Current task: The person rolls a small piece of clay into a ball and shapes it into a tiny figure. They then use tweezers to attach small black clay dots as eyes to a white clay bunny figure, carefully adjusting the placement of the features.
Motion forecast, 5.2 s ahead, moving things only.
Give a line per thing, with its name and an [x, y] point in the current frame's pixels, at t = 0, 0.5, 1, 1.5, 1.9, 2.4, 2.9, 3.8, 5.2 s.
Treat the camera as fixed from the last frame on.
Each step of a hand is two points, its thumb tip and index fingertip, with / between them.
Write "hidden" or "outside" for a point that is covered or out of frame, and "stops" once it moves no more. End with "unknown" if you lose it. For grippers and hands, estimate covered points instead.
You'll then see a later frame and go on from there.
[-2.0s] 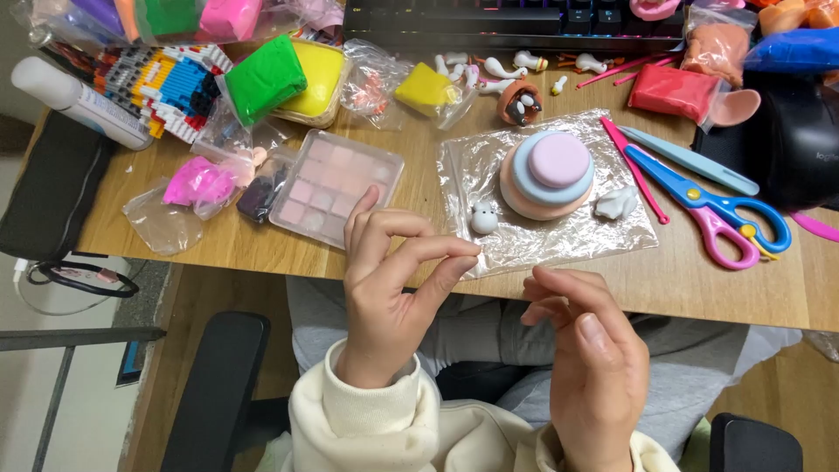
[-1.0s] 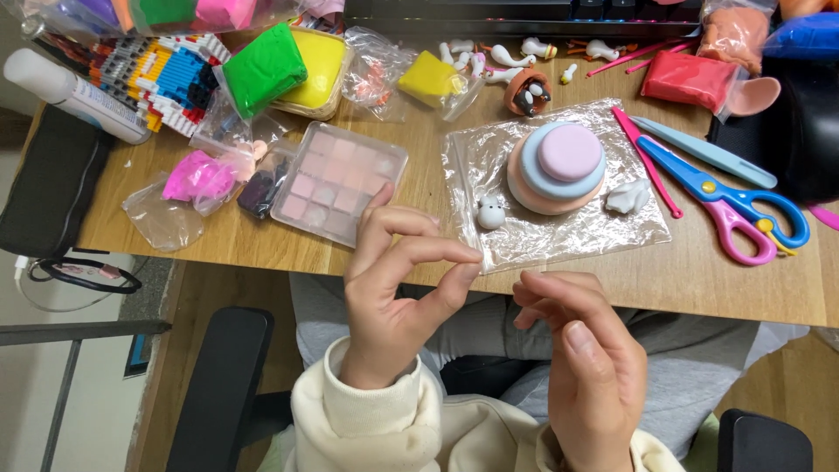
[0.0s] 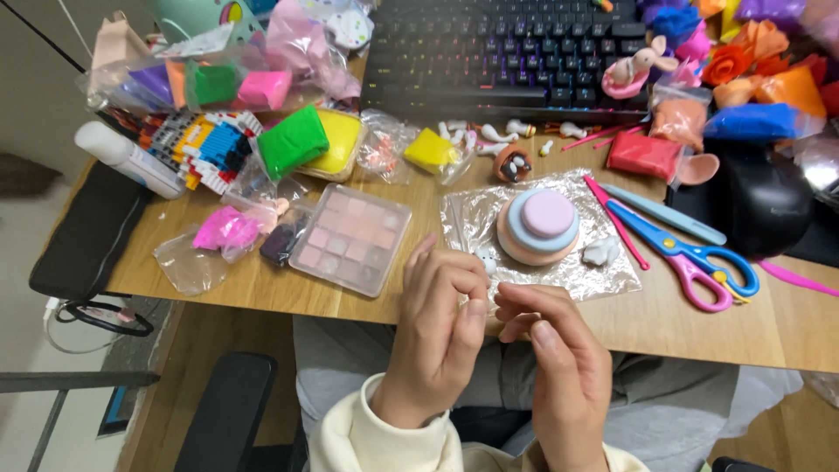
left hand: [474, 300]/[480, 308] [491, 307]/[491, 306] [496, 309]/[495, 304] [512, 316]/[502, 310] [514, 313]/[507, 306] [508, 332]/[515, 318] [468, 308]/[466, 303] [454, 273]/[450, 274] [455, 285]/[452, 285]
right hand: [544, 325]/[505, 291] [549, 324]/[511, 291] [554, 324]/[515, 290] [564, 333]/[524, 298] [569, 337]/[527, 301] [582, 350]/[538, 311] [590, 334]/[556, 301] [488, 311]/[481, 281] [513, 320]/[501, 297]

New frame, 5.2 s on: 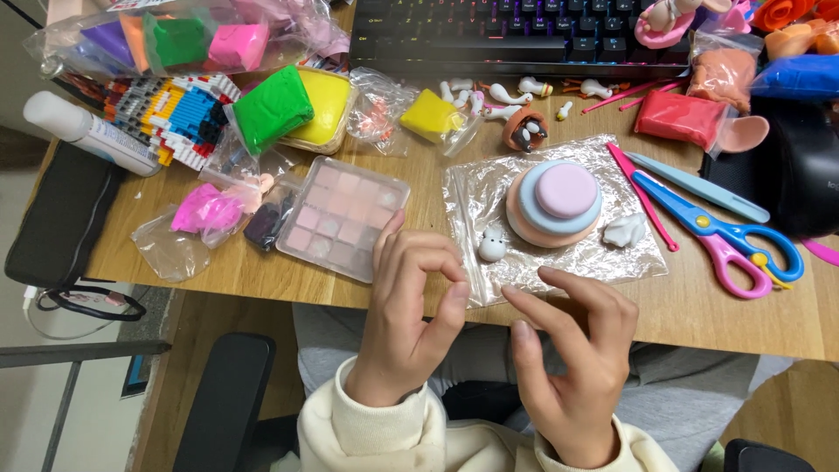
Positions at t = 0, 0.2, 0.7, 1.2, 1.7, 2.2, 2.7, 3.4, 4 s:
left hand: [459, 284]/[456, 281] [493, 294]/[485, 288] [508, 314]/[509, 300] [510, 319]/[507, 304] [517, 330]/[522, 318] [515, 327]/[519, 315] [522, 326]/[528, 317] [531, 338]/[531, 323] [552, 327]/[519, 310]
right hand: [525, 319]/[512, 291] [543, 331]/[523, 302] [547, 339]/[527, 313] [545, 345]/[528, 319] [559, 364]/[544, 334] [556, 362]/[543, 331] [558, 357]/[548, 330] [577, 375]/[548, 337] [576, 349]/[547, 333]

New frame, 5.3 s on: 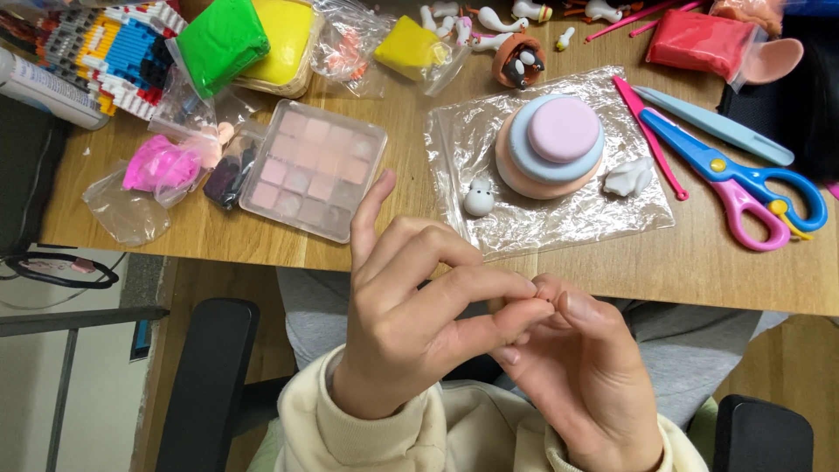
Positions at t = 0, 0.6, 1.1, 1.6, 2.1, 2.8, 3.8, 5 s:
tiny black clay dot: [548, 299] [552, 284] [555, 273] [577, 278] [579, 282] [609, 293] outside [557, 271]
left hand: [543, 295]/[525, 288] [538, 284]/[524, 278] [544, 278]/[534, 265] [531, 277]/[527, 269] [529, 281]/[526, 270] [528, 278]/[529, 270] [523, 297]/[526, 295] [515, 293]/[524, 283]
right hand: [562, 296]/[535, 297] [554, 291]/[537, 305] [572, 277]/[549, 289] [592, 284]/[567, 284] [590, 282]/[575, 287] [618, 301]/[573, 282] [837, 439]/outside [583, 302]/[542, 272]

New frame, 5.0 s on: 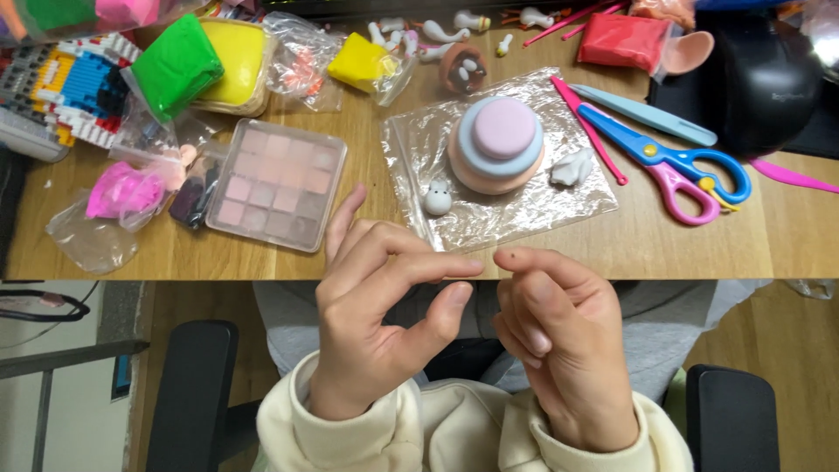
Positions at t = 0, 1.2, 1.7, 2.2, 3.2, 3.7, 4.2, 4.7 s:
tiny black clay dot: [509, 256] [491, 287] hidden hidden hidden hidden hidden hidden
left hand: [464, 276]/[475, 267] [466, 287]/[465, 273] [472, 283]/[465, 279] [460, 274]/[463, 283] [462, 273]/[464, 282] [471, 284]/[480, 282] [475, 289]/[463, 293] [446, 256]/[443, 264]
right hand: [532, 281]/[497, 259] [524, 317]/[495, 284] [512, 326]/[494, 284] [509, 330]/[495, 284] [509, 325]/[497, 282] [519, 307]/[497, 283] [522, 305]/[503, 275] [522, 307]/[502, 276]

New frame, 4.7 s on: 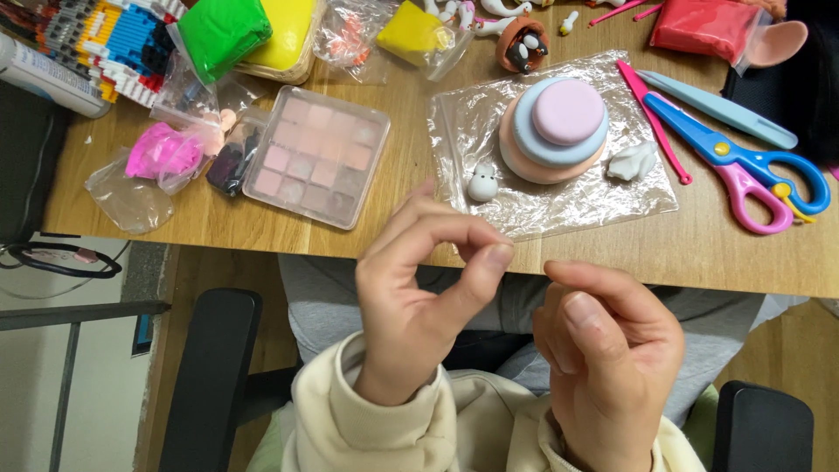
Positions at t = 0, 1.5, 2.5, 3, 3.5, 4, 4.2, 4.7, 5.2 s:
tiny black clay dot: hidden [580, 259] hidden hidden hidden [527, 377] [529, 382] hidden hidden
left hand: [504, 244]/[498, 252] [547, 292]/[566, 267] [524, 264]/[520, 266] [516, 252]/[511, 259] [519, 272]/[518, 230] [521, 376]/[509, 270] [520, 374]/[509, 272] [538, 348]/[507, 261] [538, 328]/[519, 243]
right hand: [576, 305]/[554, 270] [582, 273]/[579, 251] [599, 257]/[560, 227] [598, 268]/[551, 235] [587, 282]/[559, 244] [554, 387]/[550, 353] [543, 387]/[547, 357] [553, 356]/[565, 332] [560, 324]/[545, 324]

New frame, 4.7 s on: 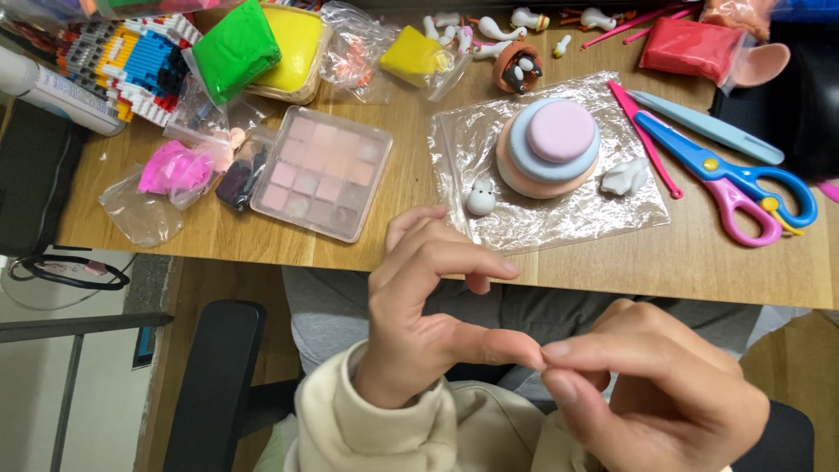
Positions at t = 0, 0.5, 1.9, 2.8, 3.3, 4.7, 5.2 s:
tiny black clay dot: hidden hidden [513, 192] [511, 194] [514, 197] [496, 139] [510, 185]
left hand: [533, 358]/[504, 275] [534, 339]/[516, 258] [499, 152]/[492, 103] [499, 169]/[493, 147] [491, 167]/[479, 139] [446, 110]/[464, 105] [469, 151]/[473, 138]
right hand: [549, 366]/[561, 342] [556, 335]/[542, 335] [542, 199]/[505, 204] [539, 224]/[492, 209] [541, 237]/[502, 206] [509, 188]/[490, 144] [518, 263]/[504, 187]

